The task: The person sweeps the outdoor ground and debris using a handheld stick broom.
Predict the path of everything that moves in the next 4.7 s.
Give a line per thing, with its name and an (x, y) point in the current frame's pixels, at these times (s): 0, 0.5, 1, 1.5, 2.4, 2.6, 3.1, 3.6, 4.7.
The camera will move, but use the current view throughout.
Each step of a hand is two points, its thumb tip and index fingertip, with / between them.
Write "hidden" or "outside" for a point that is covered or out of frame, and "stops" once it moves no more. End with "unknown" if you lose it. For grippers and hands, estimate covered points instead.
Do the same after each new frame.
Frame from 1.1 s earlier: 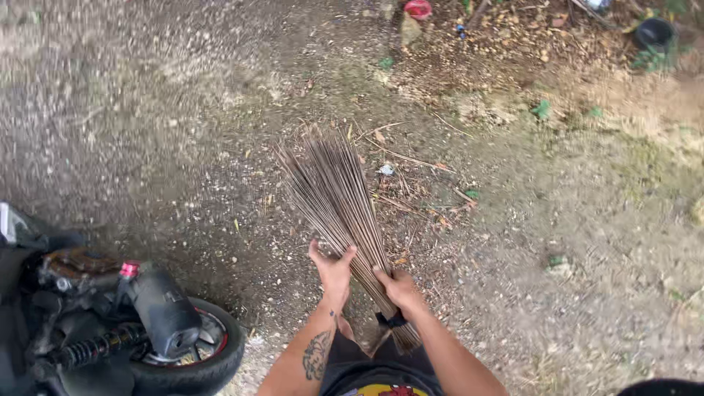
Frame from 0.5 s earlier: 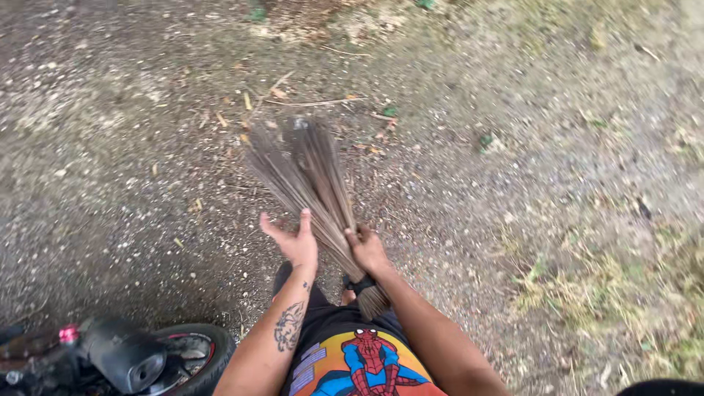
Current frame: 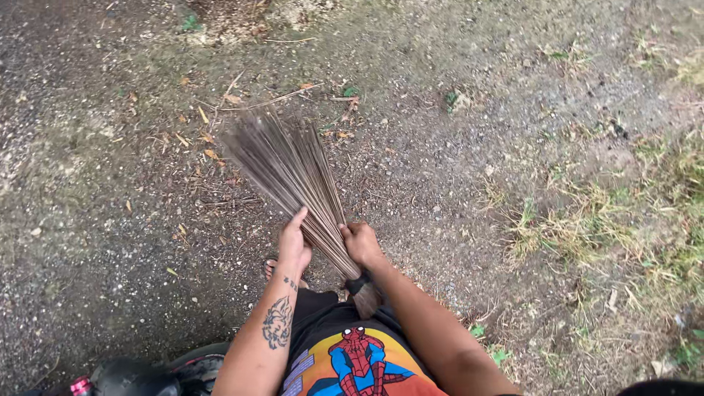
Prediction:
brown stick broom: (306, 204) (298, 205) (328, 183) (393, 210) (237, 232) (152, 253) (251, 217) (168, 222) (296, 147)
left hand: (303, 209)/(310, 208) (308, 206)/(307, 215) (300, 191)/(303, 196) (235, 237)/(238, 236) (156, 288)/(160, 288) (154, 311)/(164, 308) (147, 294)/(157, 289) (144, 284)/(154, 280) (247, 144)/(253, 144)
right hand: (343, 225)/(345, 231) (333, 249)/(347, 242) (347, 250)/(360, 243) (363, 221)/(370, 229) (219, 259)/(228, 264) (164, 277)/(176, 278) (239, 242)/(250, 244) (196, 255)/(208, 239) (310, 182)/(318, 178)

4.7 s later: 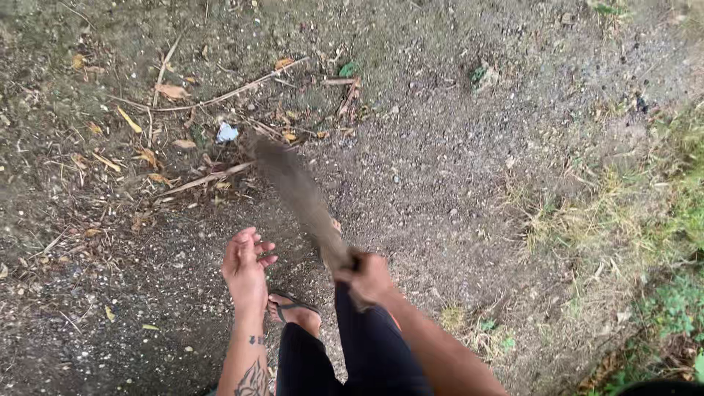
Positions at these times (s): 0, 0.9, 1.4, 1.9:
brown stick broom: (308, 211) (332, 102) (234, 177) (269, 108)
left hand: (245, 240)/(251, 232) (200, 246)/(208, 237) (200, 245)/(209, 237) (164, 265)/(173, 256)
right hand: (342, 271)/(347, 255) (358, 161)/(363, 152) (287, 216)/(291, 203) (279, 157)/(290, 156)

